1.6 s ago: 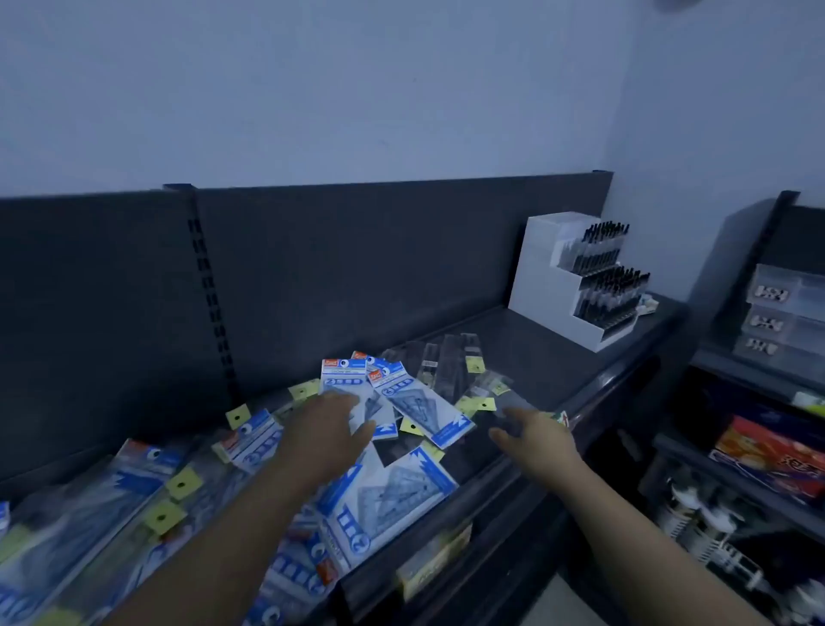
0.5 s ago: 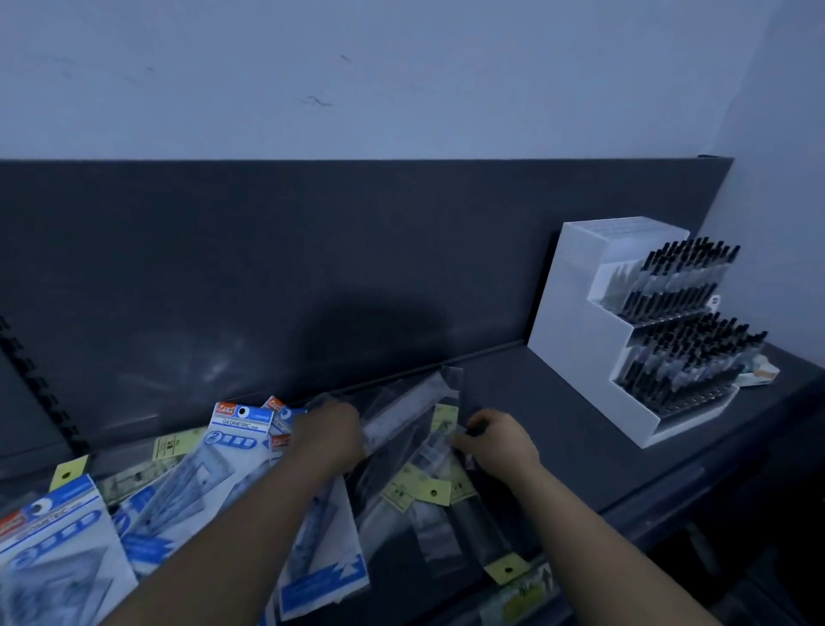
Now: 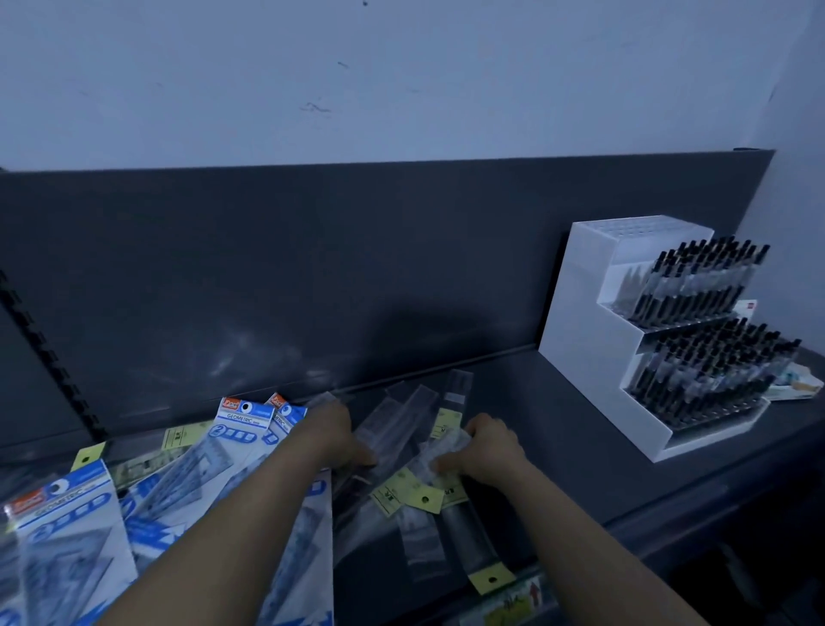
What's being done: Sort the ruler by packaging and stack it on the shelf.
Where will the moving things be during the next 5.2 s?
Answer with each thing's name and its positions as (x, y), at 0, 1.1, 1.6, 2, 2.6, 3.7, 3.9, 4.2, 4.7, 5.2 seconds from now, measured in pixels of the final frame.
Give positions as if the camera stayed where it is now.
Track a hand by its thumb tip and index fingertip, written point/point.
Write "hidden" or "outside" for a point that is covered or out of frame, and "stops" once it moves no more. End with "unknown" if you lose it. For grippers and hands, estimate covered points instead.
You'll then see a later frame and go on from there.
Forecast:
first bunch of clear-sleeved rulers with yellow tags: (412, 454) (410, 455) (416, 446) (411, 415) (418, 449) (431, 401) (389, 402) (283, 418) outside outside
left hand: (379, 458)/(347, 446) (351, 440)/(339, 407) (383, 432)/(367, 408) (388, 368)/(368, 366) (411, 476)/(367, 430) (415, 427)/(411, 411) (370, 436)/(363, 421) (232, 478)/(222, 456) outside unknown
right hand: (426, 467)/(462, 434) (431, 441)/(466, 411) (430, 465)/(448, 450) (472, 443)/(489, 441) (425, 462)/(454, 446) (452, 434)/(450, 416) (402, 441)/(396, 423) (273, 476)/(258, 462) outside unknown

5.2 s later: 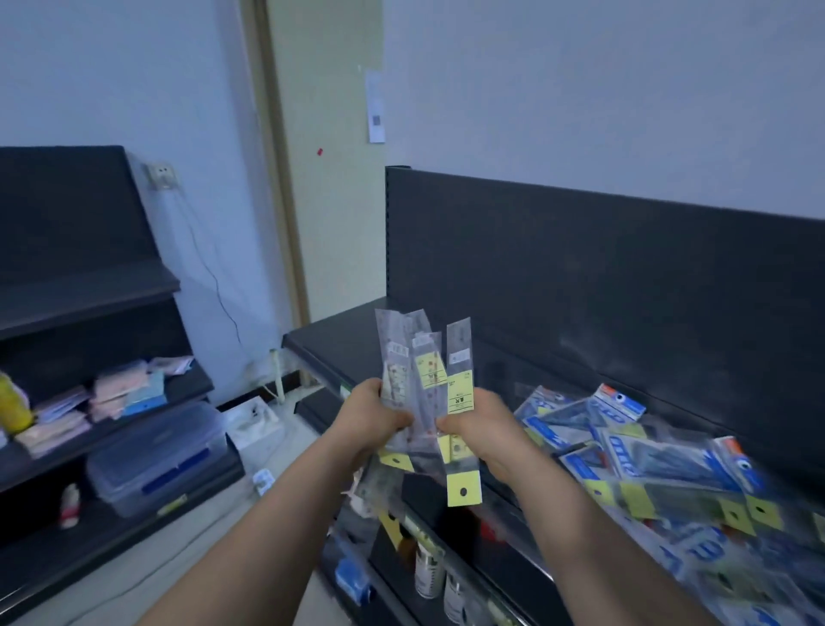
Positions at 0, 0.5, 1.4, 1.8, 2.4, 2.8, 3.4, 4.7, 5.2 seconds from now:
first bunch of clear-sleeved rulers with yellow tags: (425, 398) (403, 358) (422, 382) (416, 363) (416, 363) hidden hidden hidden hidden
left hand: (407, 419)/(403, 401) (383, 346)/(380, 335) (385, 313)/(384, 303) (424, 319)/(432, 309) (573, 425)/(591, 409) outside outside outside outside
right hand: (439, 423)/(436, 409) (404, 347)/(401, 339) (395, 328)/(427, 320) (440, 336)/(463, 326) (607, 461)/(655, 462) outside unknown

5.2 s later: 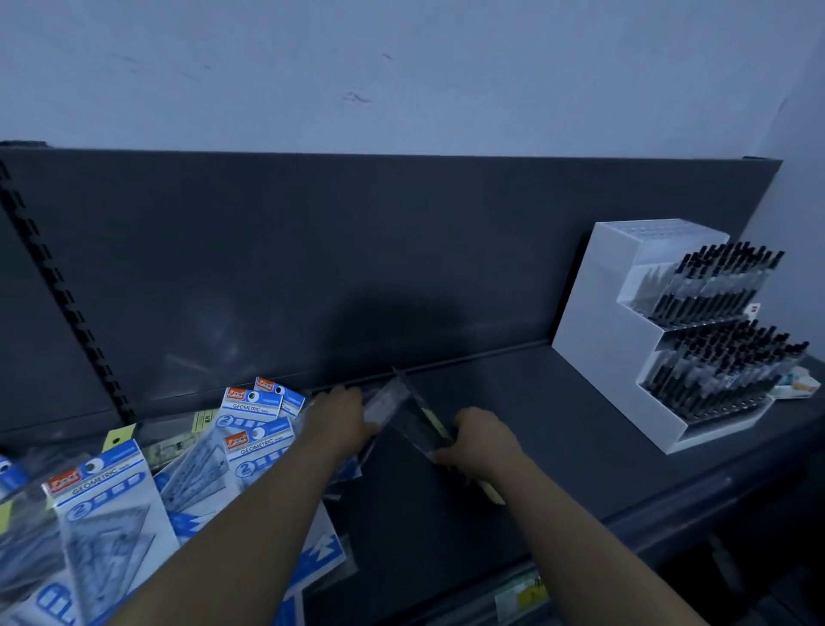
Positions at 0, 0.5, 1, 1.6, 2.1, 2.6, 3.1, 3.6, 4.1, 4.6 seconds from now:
second bunch of clear-sleeved rulers with yellow tags: (415, 419) (447, 440) (446, 442) (437, 440) (438, 435) (442, 428) (409, 426) (439, 435) (466, 442) (462, 417)
blue-and-white set square pack: (284, 497) (322, 535) (317, 542) (308, 544) (308, 544) (308, 544) (293, 541) (330, 559) stops
left hand: (377, 421)/(355, 400) (398, 441)/(369, 407) (376, 454)/(365, 400) (354, 420)/(356, 404) (385, 428)/(365, 399) (400, 425)/(384, 410) (329, 488)/(336, 406) (383, 435)/(366, 413) (429, 460)/(416, 432) (417, 428)/(404, 408)
right hand: (431, 456)/(458, 445) (490, 467)/(507, 460) (480, 466)/(496, 454) (485, 461)/(496, 449) (473, 466)/(494, 452) (459, 452)/(480, 444) (384, 452)/(402, 402) (447, 453)/(491, 425) (467, 475)/(486, 469) (492, 458)/(499, 445)

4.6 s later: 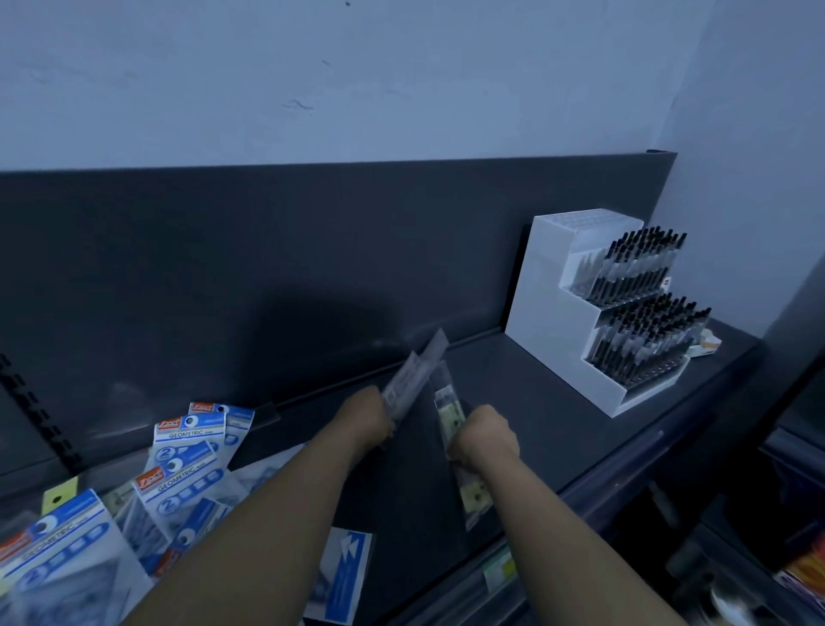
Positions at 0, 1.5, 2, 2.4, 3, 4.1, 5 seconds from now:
second bunch of clear-sleeved rulers with yellow tags: (433, 410) outside outside outside outside outside outside
right hand: (465, 444)/(470, 432) outside unknown

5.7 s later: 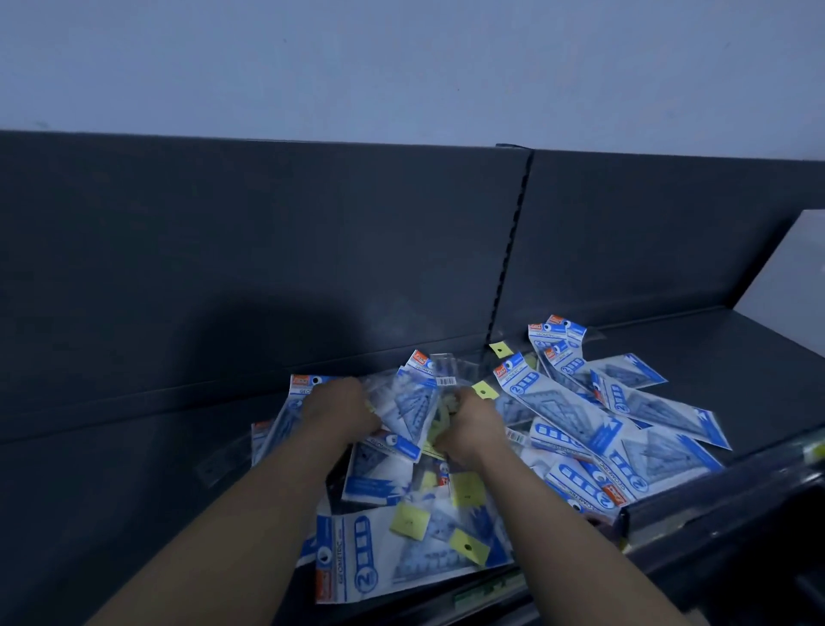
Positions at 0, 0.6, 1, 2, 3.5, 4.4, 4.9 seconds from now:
third bunch of clear-sleeved rulers with yellow tags: (432, 445) (411, 448) (407, 484) (350, 464) outside outside outside
bunch of blue-and-white set square packs: (299, 410) (299, 410) (299, 410) (299, 410) (299, 410) (260, 449) (293, 439)
left hand: (372, 419)/(355, 404) (372, 339)/(367, 341) (373, 422)/(359, 394) (322, 442)/(325, 420) outside (251, 461)/(225, 433) (298, 452)/(265, 436)
right hand: (446, 440)/(453, 400) (500, 420)/(506, 420) (477, 489)/(501, 491) (382, 455)/(384, 445) outside (343, 460)/(341, 445) (388, 452)/(388, 440)

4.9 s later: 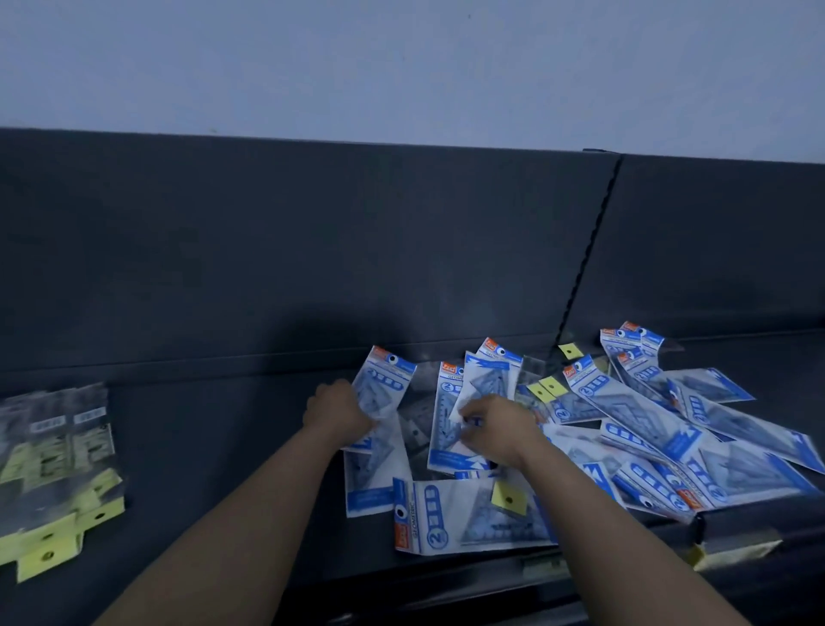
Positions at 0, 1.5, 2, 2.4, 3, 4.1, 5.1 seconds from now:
bunch of blue-and-white set square packs: (379, 407) (369, 432) (393, 433) (334, 431) (376, 450) (510, 476) (526, 385)
left hand: (380, 420)/(351, 403) (365, 434)/(358, 439) (382, 460)/(366, 431) (320, 443)/(323, 404) (344, 464)/(350, 445) (514, 504)/(469, 442) (517, 402)/(481, 357)
right hand: (462, 429)/(460, 420) (458, 490)/(467, 472) (471, 525)/(460, 480) (445, 467)/(446, 465) (436, 454)/(424, 427) (548, 519)/(566, 492) (577, 421)/(588, 395)

